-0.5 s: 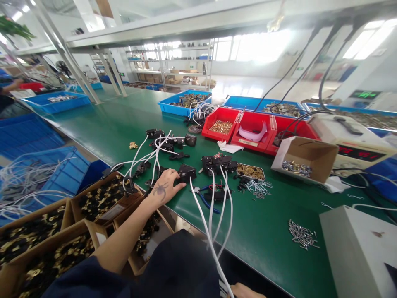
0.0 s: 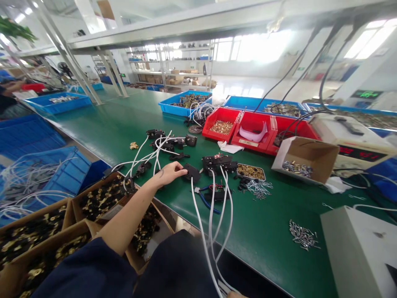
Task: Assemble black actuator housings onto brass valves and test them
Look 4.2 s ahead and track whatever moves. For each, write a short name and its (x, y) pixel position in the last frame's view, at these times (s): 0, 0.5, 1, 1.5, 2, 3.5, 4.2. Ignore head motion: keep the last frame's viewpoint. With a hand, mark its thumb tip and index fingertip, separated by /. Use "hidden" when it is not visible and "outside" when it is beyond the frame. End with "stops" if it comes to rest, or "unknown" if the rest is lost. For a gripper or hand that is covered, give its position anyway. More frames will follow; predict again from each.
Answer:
black actuator housing with white cable: (192, 173) (185, 165) (322, 281) outside outside outside outside
left hand: (188, 171)/(181, 171) (187, 166)/(181, 155) (318, 278)/(337, 262) outside (296, 237)/(296, 242) (309, 282)/(313, 289) (281, 239)/(283, 244)

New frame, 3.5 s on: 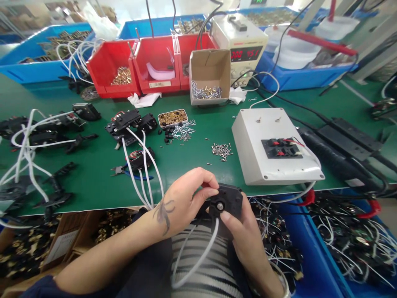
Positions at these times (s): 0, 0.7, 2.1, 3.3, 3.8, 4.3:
black actuator housing with white cable: (225, 203) (228, 198) (235, 196) (236, 193) (234, 193) (230, 197)
left hand: (214, 186)/(217, 190) (208, 162)/(210, 165) (217, 142)/(222, 143) (217, 151)/(220, 154) (222, 158)/(229, 160) (227, 202)/(224, 204)
right hand: (220, 207)/(221, 193) (223, 203)/(223, 191) (230, 199)/(228, 188) (233, 198)/(230, 186) (234, 195)/(227, 187) (226, 196)/(219, 188)

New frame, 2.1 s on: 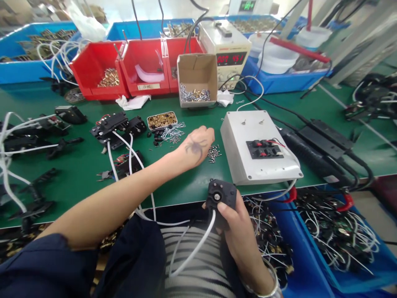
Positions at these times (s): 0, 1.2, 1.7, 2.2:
left hand: (205, 143)/(210, 145) (205, 152)/(209, 156) (208, 159)/(214, 161) (212, 202)/(210, 205)
right hand: (217, 199)/(216, 188) (220, 198)/(218, 186) (220, 195)/(215, 188) (212, 196)/(207, 189)

